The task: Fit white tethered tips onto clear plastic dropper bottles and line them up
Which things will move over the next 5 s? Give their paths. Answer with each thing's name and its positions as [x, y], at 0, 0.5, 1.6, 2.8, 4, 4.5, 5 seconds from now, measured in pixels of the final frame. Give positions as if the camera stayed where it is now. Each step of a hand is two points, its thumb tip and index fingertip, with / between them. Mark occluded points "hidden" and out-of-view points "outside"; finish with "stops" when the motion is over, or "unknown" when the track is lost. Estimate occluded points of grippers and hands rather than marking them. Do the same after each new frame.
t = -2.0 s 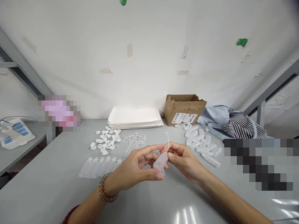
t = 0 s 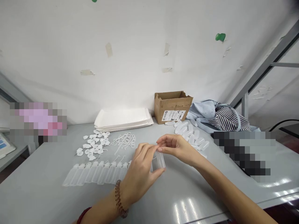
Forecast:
clear plastic dropper bottle: [160, 161] [158, 164] [155, 165] stops
clear plastic dropper bottle: hidden hidden hidden [170, 143] [157, 148] [153, 149] [154, 149]
white tethered tip: [159, 149] [163, 155] [161, 154] [158, 153] stops
white tethered tip: hidden hidden hidden hidden [136, 141] [141, 147] [145, 150]
left hand: [162, 166]/[162, 148] [160, 173]/[160, 156] [162, 175]/[157, 156] unknown
right hand: [158, 150]/[157, 144] [162, 157]/[157, 150] [172, 141]/[167, 137] [164, 146]/[165, 144] [154, 151]/[152, 147] [152, 155]/[151, 142] [153, 154]/[149, 143]

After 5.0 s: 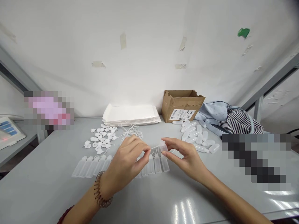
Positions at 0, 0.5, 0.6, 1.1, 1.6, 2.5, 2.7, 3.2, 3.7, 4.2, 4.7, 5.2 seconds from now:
clear plastic dropper bottle: [164, 147] [164, 156] [163, 157] [159, 159] [165, 159] [170, 163] stops
clear plastic dropper bottle: hidden hidden hidden hidden hidden hidden hidden [201, 148] [197, 148] [173, 140] [159, 151] [156, 157]
white tethered tip: [156, 147] [177, 148] [172, 148] [171, 146] [174, 149] [177, 152] [179, 154] [176, 152] stops
white tethered tip: hidden hidden hidden hidden hidden hidden hidden hidden [122, 145] [124, 144] [150, 136] [161, 146]
left hand: [148, 150]/[152, 155] [160, 166]/[160, 141] [163, 169]/[163, 143] [158, 165]/[159, 148] [166, 166]/[166, 150] [173, 171]/[170, 158] [173, 170]/[170, 158] [166, 157]/[158, 144] [122, 140]/[122, 142] [124, 145]/[124, 150] [150, 151]/[150, 150] [156, 158]/[157, 154]
right hand: [164, 152]/[161, 141] [167, 151]/[159, 146] [166, 154]/[158, 149] [169, 160]/[159, 149] [179, 149]/[178, 153] [184, 149]/[179, 152] [185, 146]/[180, 147] [196, 141]/[195, 141] [199, 153]/[198, 152] [176, 139]/[174, 136] [161, 155]/[165, 151] [159, 167]/[165, 161]

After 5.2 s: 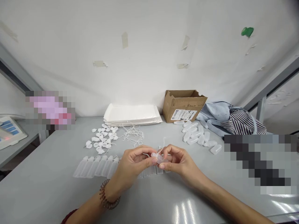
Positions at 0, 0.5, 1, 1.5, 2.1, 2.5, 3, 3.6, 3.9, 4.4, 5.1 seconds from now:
clear plastic dropper bottle: [158, 158] [161, 159] [162, 165] [184, 162] [181, 162] [181, 160] [178, 163] stops
clear plastic dropper bottle: [216, 149] [216, 149] [216, 149] hidden hidden hidden [218, 151] [222, 144] [190, 137] [157, 144] [159, 144]
white tethered tip: [162, 147] [168, 144] [162, 153] [180, 150] [177, 153] [179, 151] [179, 150] [179, 150] [179, 150] hidden hidden
left hand: [158, 158]/[159, 155] [160, 169]/[160, 148] [163, 169]/[162, 152] [187, 172]/[179, 155] [185, 169]/[175, 157] [187, 167]/[174, 153] [123, 136]/[124, 140] [134, 142]/[135, 144] [135, 141]/[135, 145] [134, 140]/[135, 144] [136, 142]/[138, 146]
right hand: [161, 168]/[167, 162] [161, 163]/[168, 161] [163, 155]/[162, 158] [183, 149]/[182, 154] [186, 152]/[180, 157] [189, 142]/[187, 141] [214, 147]/[219, 148] [217, 140]/[223, 142] [187, 135]/[189, 132] [154, 145]/[154, 141] [157, 145]/[157, 140]

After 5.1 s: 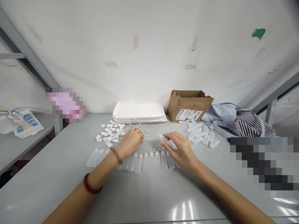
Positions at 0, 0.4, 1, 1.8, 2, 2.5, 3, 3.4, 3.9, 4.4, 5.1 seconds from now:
clear plastic dropper bottle: [166, 140] [165, 141] [164, 141] [160, 142] [162, 145] [166, 149] [185, 150] [189, 158] stops
white tethered tip: [142, 137] [140, 132] [151, 138] [160, 149] [169, 141] [176, 138] [187, 140] [189, 149] [192, 150] stops
left hand: [143, 139]/[144, 143] [142, 131]/[142, 134] [151, 139]/[152, 141] [156, 143]/[159, 140] [163, 155]/[163, 135] [165, 155]/[165, 141] [187, 158]/[183, 145] [193, 165]/[184, 152] [196, 169]/[185, 153] [138, 134]/[138, 137] [140, 140]/[141, 145]
right hand: [163, 141]/[163, 137] [163, 143]/[161, 138] [162, 144]/[160, 136] [161, 145]/[156, 139] [163, 142]/[156, 139] [167, 145]/[157, 141] [188, 143]/[185, 143] [195, 149]/[191, 154] [195, 152]/[191, 152] [219, 143]/[213, 142] [220, 147]/[215, 148]

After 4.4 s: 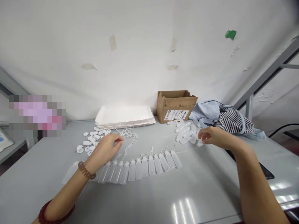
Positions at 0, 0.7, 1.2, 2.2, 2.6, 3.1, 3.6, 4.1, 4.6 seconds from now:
clear plastic dropper bottle: hidden [201, 145] [161, 143] [149, 151] [149, 149] [147, 161] [140, 194] [125, 212] [118, 215]
white tethered tip: hidden [130, 144] [140, 141] [145, 163] [147, 154] [159, 150] [158, 175] [143, 188] [130, 196]
left hand: [124, 140]/[125, 143] [127, 146]/[128, 151] [136, 147]/[136, 153] [147, 160]/[140, 171] [145, 155]/[145, 142] [152, 167]/[151, 152] [142, 193]/[143, 174] [127, 212]/[126, 192] outside/[119, 200]
right hand: [206, 141]/[200, 141] [207, 145]/[202, 146] [161, 146]/[161, 142] [155, 156]/[145, 147] [153, 153]/[148, 144] [149, 164]/[147, 150] [138, 183]/[139, 169] [124, 199]/[129, 177] [135, 199]/[132, 208]

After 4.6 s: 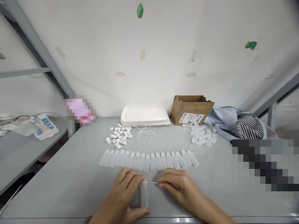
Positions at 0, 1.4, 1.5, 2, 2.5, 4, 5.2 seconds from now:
clear plastic dropper bottle: [145, 195] [141, 188] stops
clear plastic dropper bottle: hidden hidden hidden hidden hidden [163, 147] [148, 191]
white tethered tip: hidden hidden hidden [152, 135] [147, 125] [163, 159] [154, 179]
left hand: [142, 205]/[146, 183] [148, 133]/[148, 137] [149, 133]/[149, 136] [156, 131]/[155, 127] [148, 121]/[149, 122] [165, 146]/[165, 147] [146, 206]/[150, 188]
right hand: [159, 184]/[157, 190] [201, 126]/[198, 126] [202, 125]/[199, 126] [201, 128]/[198, 128] unknown

